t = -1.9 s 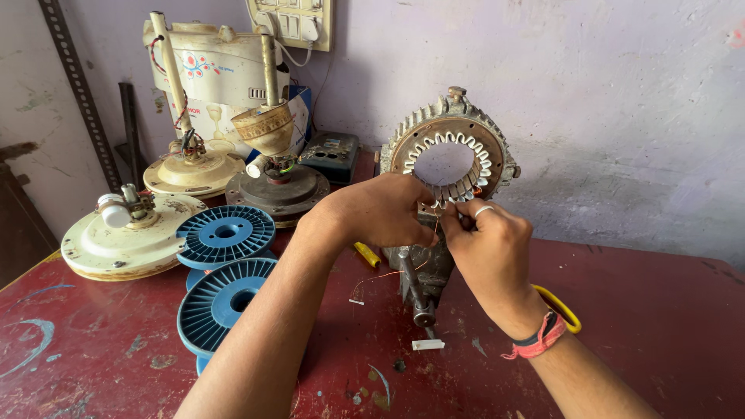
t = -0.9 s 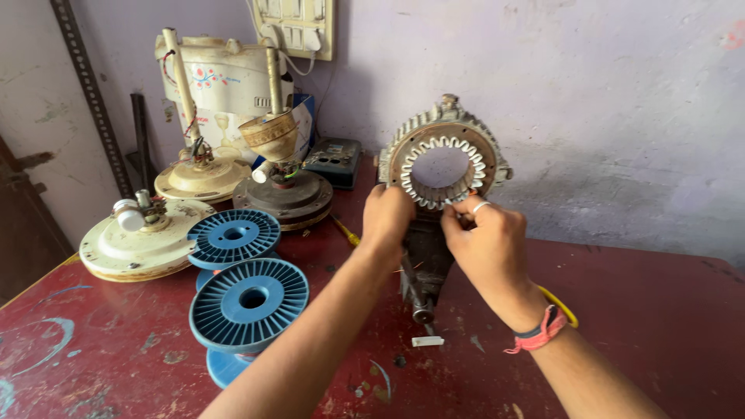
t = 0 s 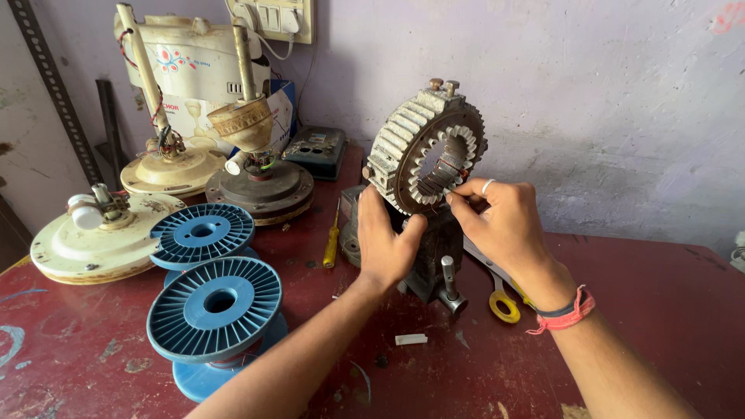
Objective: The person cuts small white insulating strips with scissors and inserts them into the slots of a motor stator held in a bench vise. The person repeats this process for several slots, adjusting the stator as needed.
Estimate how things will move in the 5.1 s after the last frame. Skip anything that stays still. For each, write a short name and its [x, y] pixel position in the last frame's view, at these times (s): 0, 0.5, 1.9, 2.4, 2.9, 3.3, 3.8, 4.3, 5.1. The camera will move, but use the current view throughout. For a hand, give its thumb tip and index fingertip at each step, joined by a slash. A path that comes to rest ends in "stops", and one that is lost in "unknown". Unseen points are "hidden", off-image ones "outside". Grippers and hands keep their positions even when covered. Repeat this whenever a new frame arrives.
small white insulating strip: [447, 192] [446, 192] [445, 192] [445, 191] [446, 188] [445, 188] [447, 193] [474, 165] [467, 145]
left hand: [418, 217]/[390, 189] [418, 218]/[394, 195] [420, 218]/[391, 198] [418, 218]/[392, 193] [421, 219]/[391, 196] [420, 218]/[392, 196] [419, 218]/[391, 195] [407, 215]/[380, 186] [466, 138]/[467, 146]
right hand: [453, 197]/[454, 191] [449, 199]/[450, 191] [445, 200]/[448, 191] [449, 200]/[451, 188] [450, 191]/[453, 191] [449, 192]/[451, 187] [453, 201]/[448, 185] [488, 173]/[480, 162] [505, 178]/[504, 164]

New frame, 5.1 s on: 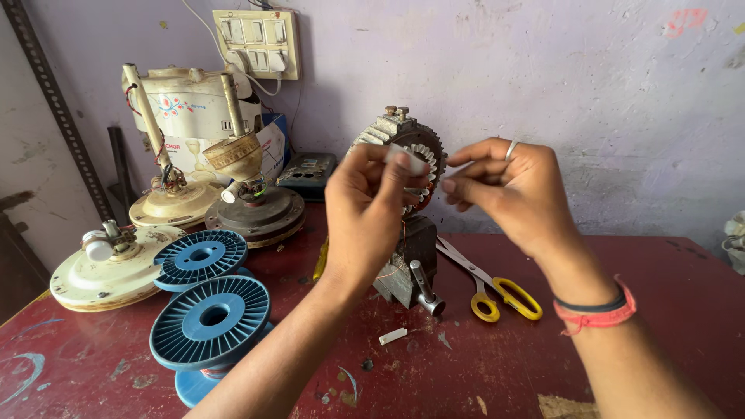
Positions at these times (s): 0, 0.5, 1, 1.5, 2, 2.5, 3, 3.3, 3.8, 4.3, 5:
yellow-handled scissors: [476, 272] [475, 272] [485, 253] [524, 119] [414, 185] [408, 187] [396, 196] [394, 197] [390, 199] [388, 202] [386, 206]
small white insulating strip: [406, 159] [398, 152] [395, 148] [376, 132] [367, 134] [369, 135] [361, 136] [358, 136] [355, 136] [351, 136] [354, 148]
left hand: [403, 154]/[408, 160] [395, 148]/[404, 144] [397, 150]/[406, 143] [381, 134]/[382, 127] [379, 145]/[383, 144] [379, 144]/[385, 145] [373, 151]/[372, 149] [368, 150]/[366, 151] [365, 150]/[363, 148] [362, 151]/[360, 146] [353, 140]/[358, 148]
right hand: [450, 184]/[449, 172] [491, 307]/[496, 276] [504, 245]/[498, 249] [511, 198]/[495, 156] [405, 272]/[413, 191] [399, 274]/[406, 203] [404, 283]/[391, 226] [406, 283]/[392, 231] [398, 286]/[391, 238] [390, 289]/[387, 244] [387, 293]/[385, 246]

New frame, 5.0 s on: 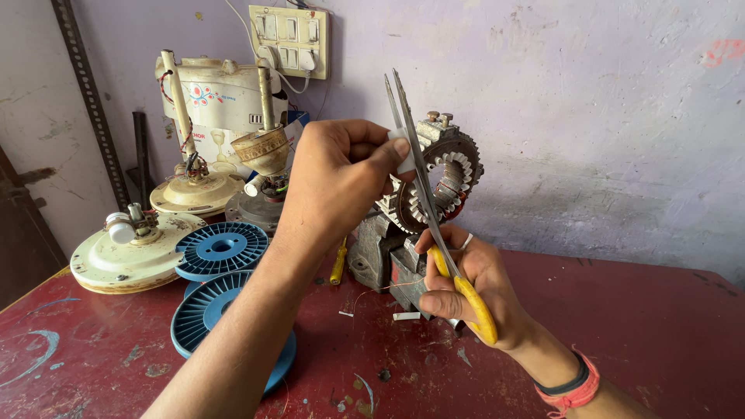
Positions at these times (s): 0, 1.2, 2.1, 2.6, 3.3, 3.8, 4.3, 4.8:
small white insulating strip: [403, 151] [410, 159] [418, 167] [419, 179] [422, 178] [428, 183] [428, 186] [419, 172]
left hand: [404, 143]/[406, 151] [411, 154]/[412, 165] [418, 164]/[418, 176] [420, 171]/[416, 189] [422, 160]/[422, 171] [427, 166]/[424, 177] [426, 169]/[424, 179] [416, 154]/[419, 170]
right hand: [423, 303]/[421, 254] [415, 300]/[417, 257] [416, 297]/[418, 257] [424, 295]/[418, 256] [424, 291]/[417, 254] [420, 291]/[421, 258] [426, 290]/[423, 258] [411, 291]/[417, 259]

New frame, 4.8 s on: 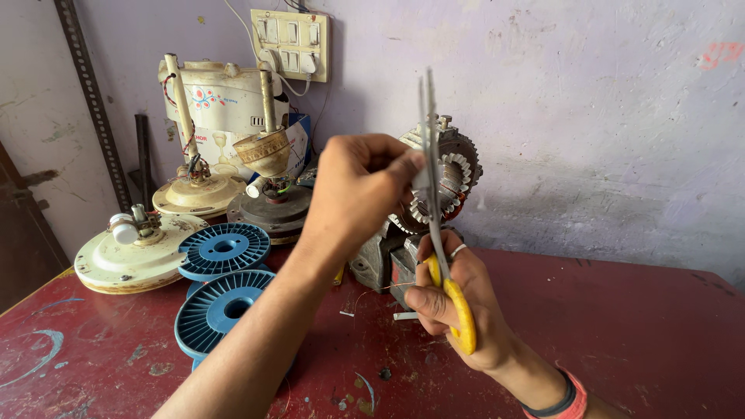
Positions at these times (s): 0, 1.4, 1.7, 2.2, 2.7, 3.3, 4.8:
yellow-handled scissors: [434, 214] [391, 364] stops
small white insulating strip: [420, 173] [461, 197] [476, 212] [481, 216] [475, 219] [477, 209] [452, 215]
left hand: [417, 156]/[420, 172] [457, 192]/[453, 182] [470, 208]/[469, 199] [478, 218]/[477, 213] [465, 218]/[467, 220] [472, 204]/[473, 203] [426, 170]/[426, 135]
right hand: [413, 291]/[418, 260] [462, 235]/[467, 215] [471, 223]/[470, 201] [480, 223]/[475, 216] [475, 223]/[471, 222] [479, 221]/[474, 205] [459, 218]/[460, 210]

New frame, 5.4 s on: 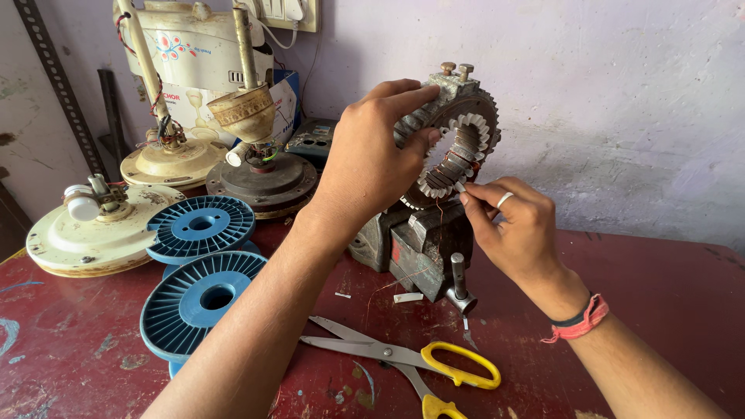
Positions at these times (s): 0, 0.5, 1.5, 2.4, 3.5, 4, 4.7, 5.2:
left hand: [435, 134]/[437, 90] [439, 131]/[440, 87] [408, 116]/[413, 88] [409, 117]/[414, 89] [354, 125]/[392, 130] [361, 130]/[410, 141] [365, 131]/[404, 137] [363, 132]/[404, 136]
right hand: [466, 195]/[467, 187] [466, 201]/[465, 191] [462, 193]/[464, 191] [468, 190]/[466, 188] [464, 194]/[462, 190] [461, 190]/[494, 148] stops

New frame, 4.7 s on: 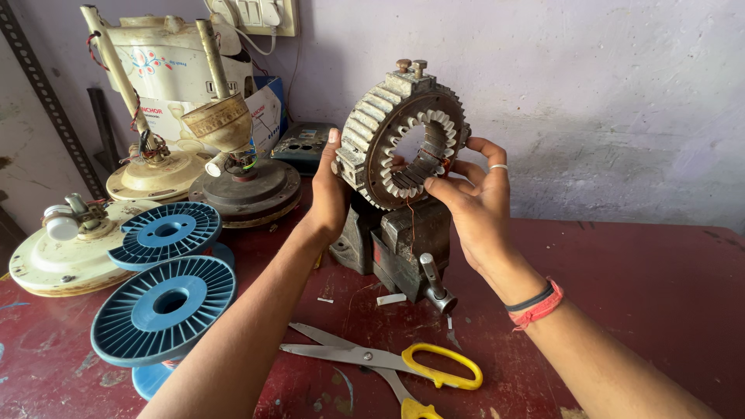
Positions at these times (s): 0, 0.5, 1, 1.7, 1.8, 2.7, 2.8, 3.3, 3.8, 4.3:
right hand: [432, 185]/[465, 143] [433, 188]/[465, 142] [432, 187]/[465, 142] [433, 189]/[466, 143] [434, 188]/[466, 142] [432, 186]/[468, 144] [431, 187]/[467, 144] [442, 174]/[481, 94] [425, 175]/[449, 105] [424, 175]/[451, 111]

